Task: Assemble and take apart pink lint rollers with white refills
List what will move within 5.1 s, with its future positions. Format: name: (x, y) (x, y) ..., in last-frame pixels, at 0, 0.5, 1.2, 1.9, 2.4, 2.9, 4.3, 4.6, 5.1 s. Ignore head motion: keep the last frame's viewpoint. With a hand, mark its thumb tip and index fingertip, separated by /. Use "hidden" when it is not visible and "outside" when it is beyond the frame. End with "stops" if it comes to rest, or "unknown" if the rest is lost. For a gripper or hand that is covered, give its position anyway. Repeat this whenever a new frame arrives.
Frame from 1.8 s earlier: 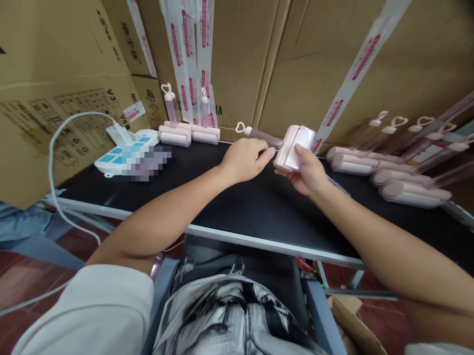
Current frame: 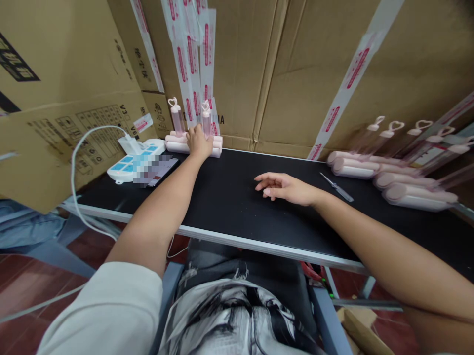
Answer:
translucent purple roller cover: hidden hidden hidden hidden (270, 161) (271, 160) (250, 157) (250, 154) (248, 152)
pink heart-loop cap: hidden hidden hidden hidden (318, 137) (325, 135) (331, 123) (327, 128) (323, 128)
left hand: (210, 137)/(202, 126) (226, 125)/(230, 124) (255, 181)/(263, 166) (258, 185)/(263, 174) (275, 179)/(274, 147) (270, 176)/(272, 147) (244, 161)/(244, 151) (244, 158)/(248, 143) (247, 164)/(250, 156)
right hand: (262, 194)/(254, 182) (270, 173)/(270, 169) (320, 153)/(335, 134) (353, 150)/(362, 143) (291, 151)/(292, 139) (293, 151)/(295, 139) (289, 155)/(291, 139) (287, 156)/(289, 141) (286, 157)/(287, 142)

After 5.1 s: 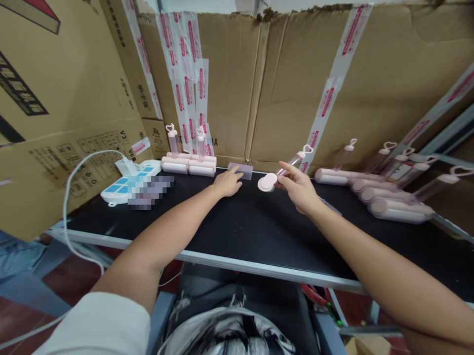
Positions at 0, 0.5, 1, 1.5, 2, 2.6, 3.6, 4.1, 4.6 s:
pink roller frame: (269, 181) (262, 175) (258, 183) (244, 174) (231, 164) (245, 185) (247, 187) (271, 185) (270, 192)
white refill roll: hidden (254, 182) (248, 183) (234, 172) (222, 163) (237, 180) (240, 182) (258, 184) (258, 192)
translucent pink handle tube: (290, 167) (280, 176) (274, 188) (266, 181) (249, 169) (264, 198) stops
pink heart-loop cap: (305, 151) (297, 169) (290, 179) (282, 189) (298, 172) (275, 201) (280, 203) stops
left hand: (241, 183)/(243, 175) (264, 184)/(259, 166) (260, 181)/(257, 169) (250, 169)/(243, 161) (233, 155)/(228, 154) (252, 183)/(248, 172) (252, 185)/(250, 174) (267, 198)/(268, 175) (265, 205)/(268, 191)
right hand: (275, 176)/(276, 163) (271, 181)/(271, 166) (266, 192)/(261, 186) (269, 196)/(263, 193) (282, 175)/(283, 167) (271, 209)/(269, 204) (278, 201)/(268, 196) (268, 194)/(266, 179) (271, 199)/(268, 194)

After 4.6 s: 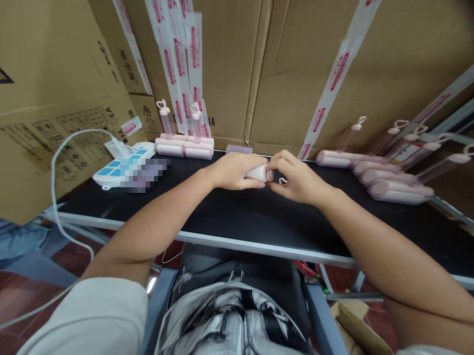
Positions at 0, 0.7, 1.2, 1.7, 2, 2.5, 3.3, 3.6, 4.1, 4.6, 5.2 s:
pink roller frame: (270, 174) (273, 180) (273, 173) (261, 171) (242, 179) (242, 177) (248, 183) stops
white refill roll: (257, 174) (261, 179) (260, 173) (252, 150) (237, 148) (234, 148) (251, 154) (253, 155) (254, 156) (261, 155) (277, 164)
round pink end cap: hidden hidden hidden hidden hidden hidden hidden hidden hidden (241, 153) (255, 170)
round pink end cap: hidden hidden hidden hidden hidden hidden hidden hidden hidden (283, 153) (296, 145)
left hand: (263, 187)/(267, 173) (266, 191)/(269, 180) (265, 186)/(269, 174) (259, 161)/(258, 134) (242, 128)/(234, 130) (237, 128)/(231, 132) (253, 136)/(238, 140) (254, 136)/(238, 142) (255, 137)/(238, 143) (264, 153)/(240, 149) (275, 170)/(256, 170)
right hand: (270, 180)/(267, 175) (276, 187)/(277, 183) (274, 181)/(276, 176) (271, 178)/(272, 173) (255, 190)/(252, 191) (247, 199)/(246, 196) (264, 167)/(259, 159) (264, 167)/(259, 159) (265, 167)/(262, 158) (278, 155)/(278, 148) (294, 148)/(295, 135)

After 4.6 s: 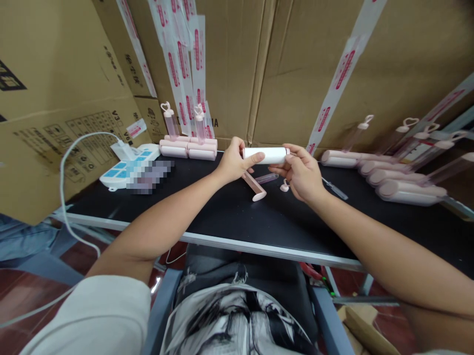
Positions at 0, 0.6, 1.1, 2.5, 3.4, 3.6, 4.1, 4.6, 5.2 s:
pink roller frame: (253, 184) (253, 184) (253, 184) (253, 184) (253, 184) (253, 184) (253, 184) (255, 179) (267, 171)
white refill roll: (265, 156) (282, 165) (291, 185) (275, 166) (230, 149) (230, 147) (232, 148) (228, 147) (228, 147)
round pink end cap: (244, 154) (259, 171) (245, 153) (237, 193) stops
round pink end cap: (287, 153) (300, 145) (271, 164) (272, 193) stops
left hand: (269, 153)/(243, 150) (280, 171)/(260, 171) (257, 154)/(249, 157) (276, 176)/(273, 155) (230, 152)/(230, 139) (229, 151)/(227, 136) (229, 156)/(228, 131) (253, 180)/(260, 166) (271, 177)/(272, 173)
right hand: (282, 156)/(283, 148) (299, 148)/(299, 135) (271, 167)/(270, 165) (287, 163)/(288, 153) (274, 168)/(269, 164) (280, 166)/(271, 162) (269, 181)/(261, 174) (267, 176)/(260, 173) (269, 180)/(262, 177)

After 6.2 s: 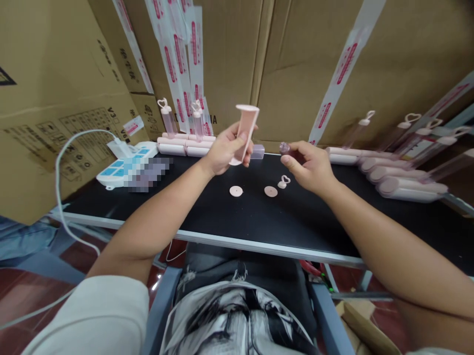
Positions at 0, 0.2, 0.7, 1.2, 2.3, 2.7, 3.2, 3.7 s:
pink roller frame: (244, 134) (228, 125) (242, 156) (254, 170) (254, 158) (252, 154) stops
translucent pink handle tube: (285, 150) (281, 162) (273, 156) (265, 158) (264, 145) (264, 147) (274, 143) (283, 141)
round pink end cap: (270, 191) (270, 191) (270, 191) (270, 191) (270, 191) (270, 191) (270, 191) (265, 176)
left hand: (254, 130)/(255, 132) (234, 122)/(237, 122) (241, 169)/(240, 160) (244, 164)/(244, 161) (240, 161)/(241, 153) (242, 194)/(243, 182) (262, 175)/(263, 174) (265, 170)/(265, 175)
right hand: (280, 157)/(280, 156) (275, 158)/(278, 158) (270, 152)/(278, 156) (262, 159)/(267, 161) (260, 151)/(263, 151) (261, 153)/(262, 151) (272, 143)/(275, 145) (279, 142)/(281, 144)

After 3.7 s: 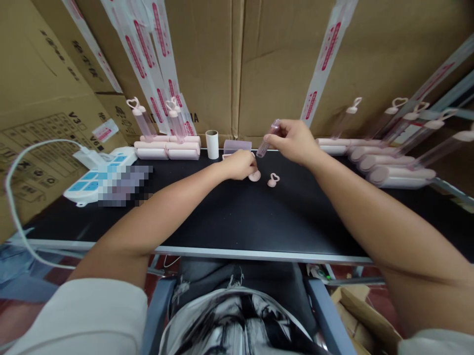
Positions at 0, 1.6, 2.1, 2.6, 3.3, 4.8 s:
pink roller frame: (230, 156) (230, 156) (230, 156) (230, 156) (230, 156) (240, 155)
translucent pink handle tube: (268, 139) (252, 146) stops
pink heart-loop cap: (273, 180) (273, 180) (273, 180) (273, 180) (275, 180) (230, 156)
round pink end cap: (254, 176) (247, 162) stops
left hand: (254, 170)/(254, 175) (234, 143)/(238, 141) unknown
right hand: (265, 139)/(268, 142) (248, 152)/(247, 148) (248, 152)/(248, 147) (246, 151)/(250, 146) (245, 151)/(251, 145) (245, 165)/(257, 163)

